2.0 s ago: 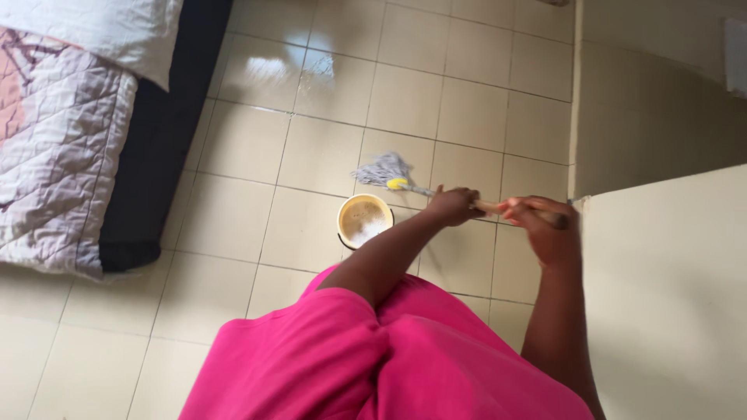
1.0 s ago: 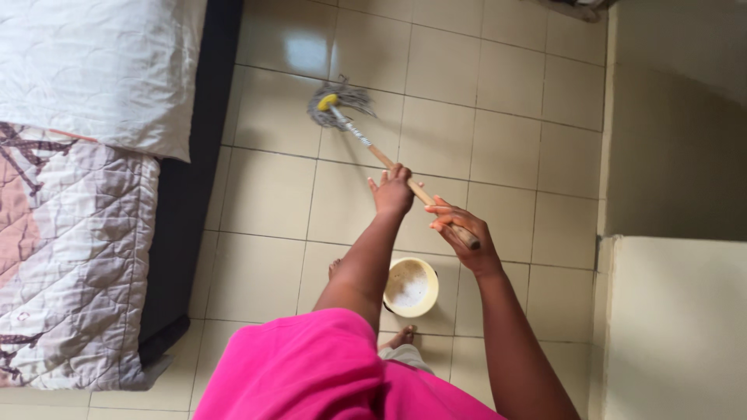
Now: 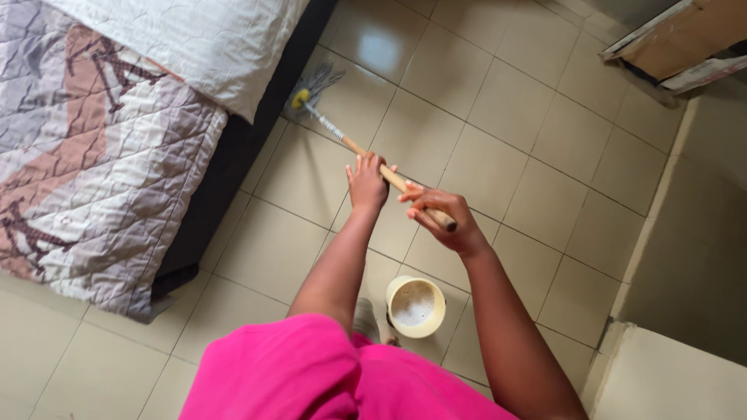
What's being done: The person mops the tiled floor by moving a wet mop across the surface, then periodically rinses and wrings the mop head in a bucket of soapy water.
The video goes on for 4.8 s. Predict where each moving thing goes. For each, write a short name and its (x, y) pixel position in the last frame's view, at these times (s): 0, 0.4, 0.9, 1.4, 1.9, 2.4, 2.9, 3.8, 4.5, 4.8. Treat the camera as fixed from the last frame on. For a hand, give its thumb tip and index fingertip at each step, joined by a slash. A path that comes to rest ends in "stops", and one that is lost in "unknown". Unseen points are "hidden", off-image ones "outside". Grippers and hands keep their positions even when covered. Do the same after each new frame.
string mop with yellow head and striped wooden handle: (351, 145) (390, 240) (495, 345) (397, 330) (313, 319) outside outside outside outside outside
left hand: (396, 168)/(383, 166) (433, 241)/(420, 237) (512, 343)/(507, 334) (438, 334)/(434, 324) (346, 308)/(348, 304) (506, 406)/(504, 403) (526, 417)/(526, 386) (477, 389)/(467, 371) (433, 371)/(427, 364) (419, 352)/(414, 344)
right hand: (409, 212)/(412, 213) (472, 325)/(473, 322) outside outside outside outside outside outside outside outside

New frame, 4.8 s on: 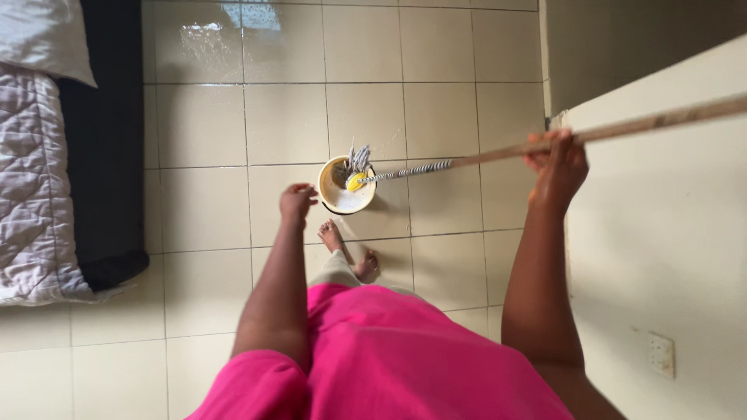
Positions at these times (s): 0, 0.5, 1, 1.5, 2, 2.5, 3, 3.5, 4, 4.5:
string mop with yellow head and striped wooden handle: (461, 162) (406, 181) (386, 202) (408, 219) (413, 224) (411, 222) (402, 217) (407, 230) (385, 215) (391, 233)
left hand: (315, 188)/(311, 186) (390, 183)/(399, 194) (413, 205)/(415, 207) (349, 209)/(352, 210) (344, 198)/(344, 201) (337, 198)/(342, 200) (335, 195)/(342, 198) (335, 194)/(343, 198) (328, 187)/(349, 185) (345, 184)/(354, 175)
right hand: (570, 130)/(554, 137) (462, 164)/(458, 172) (360, 182)/(364, 181) (362, 196)/(363, 194) (357, 193)/(362, 197) (359, 190)/(365, 194) (360, 188)/(364, 196) (351, 187)/(354, 192) (354, 184)/(352, 195) (369, 184)/(366, 194)

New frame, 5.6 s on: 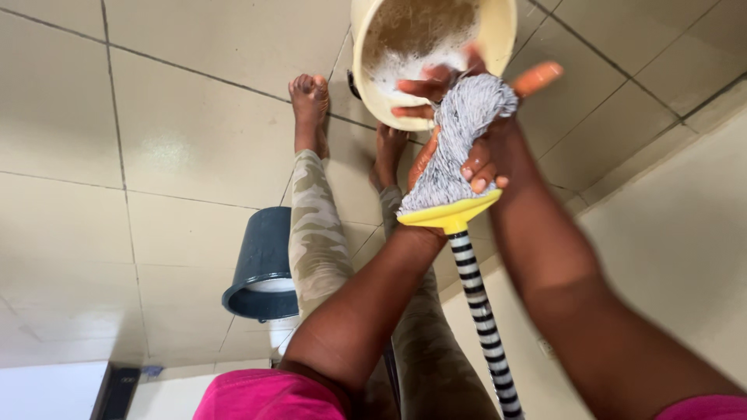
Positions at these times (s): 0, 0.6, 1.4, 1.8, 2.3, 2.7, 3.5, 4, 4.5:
string mop with yellow head and striped wooden handle: (486, 327) (496, 309) (461, 261) (457, 266) (487, 347) (540, 300) outside outside outside
left hand: (439, 127)/(482, 124) (491, 141)/(497, 133) (450, 113)/(449, 111) (449, 123)/(448, 116) (486, 137)/(482, 128) outside outside/(743, 329) outside outside
right hand: (476, 82)/(436, 83) (429, 100)/(448, 107) (396, 75)/(413, 77) (400, 77)/(417, 77) (538, 148)/(549, 92) (555, 324)/(532, 294) outside outside outside

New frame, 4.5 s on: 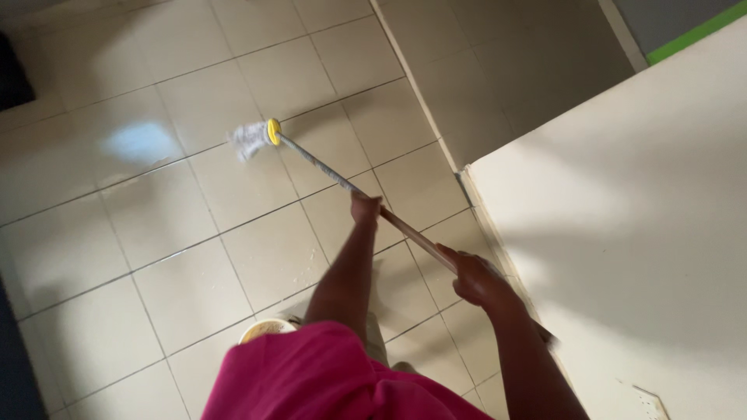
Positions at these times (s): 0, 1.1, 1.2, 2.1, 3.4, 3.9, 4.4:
string mop with yellow head and striped wooden handle: (364, 197) (444, 105) (452, 101) (406, 128) (576, 279) (568, 271) (476, 177)
left hand: (381, 200)/(360, 192) (471, 148)/(454, 130) (479, 153)/(463, 135) (448, 165)/(432, 160) (580, 295)/(561, 282) (569, 278)/(563, 271) (484, 206)/(479, 201)
right hand: (459, 279)/(440, 243) (491, 153)/(492, 153) (493, 158)/(493, 151) (525, 147)/(527, 173) (658, 346)/(656, 346) (692, 333)/(681, 335) (557, 242)/(554, 242)

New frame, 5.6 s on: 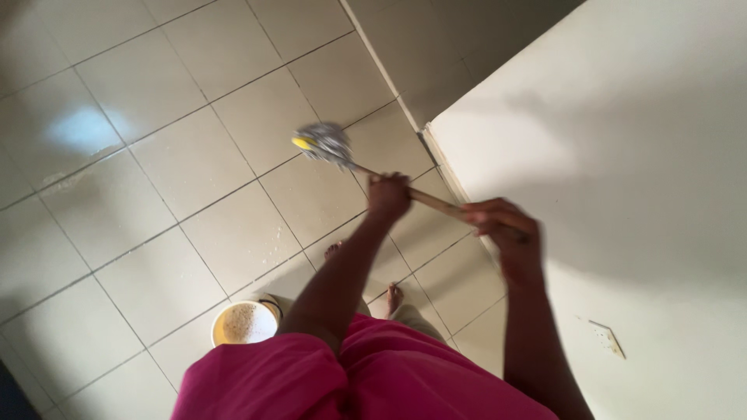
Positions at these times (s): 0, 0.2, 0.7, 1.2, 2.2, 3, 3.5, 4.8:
string mop with yellow head and striped wooden handle: (365, 173) (345, 190) (392, 194) (434, 137) (395, 139) (464, 232) (477, 248) (210, 160)
left hand: (407, 191)/(405, 190) (387, 203)/(380, 201) (434, 208)/(428, 193) (475, 171)/(463, 158) (434, 157)/(427, 153) (478, 233)/(473, 228) (499, 241)/(485, 236) (275, 174)/(270, 166)
right hand: (482, 220)/(478, 221) (448, 244)/(446, 250) (540, 253)/(534, 251) (528, 210)/(536, 201) (494, 185)/(495, 182) (557, 297)/(560, 300) (594, 326)/(599, 325) (292, 202)/(291, 197)

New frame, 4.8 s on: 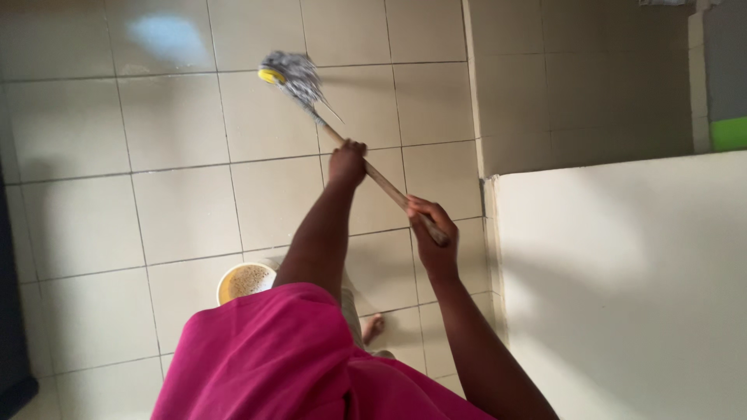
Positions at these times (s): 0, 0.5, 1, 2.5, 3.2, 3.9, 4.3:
string mop with yellow head and striped wooden handle: (333, 133) (378, 202) (458, 366) (338, 365) (239, 376) (266, 324) (294, 341)
left hand: (366, 168)/(365, 158) (413, 211)/(411, 203) (491, 358)/(481, 347) (400, 363)/(396, 342) (300, 343)/(301, 326) (328, 320)/(339, 304) (346, 348)/(348, 334)
right hand: (413, 214)/(412, 209) (472, 299)/(473, 289) outside outside outside outside outside

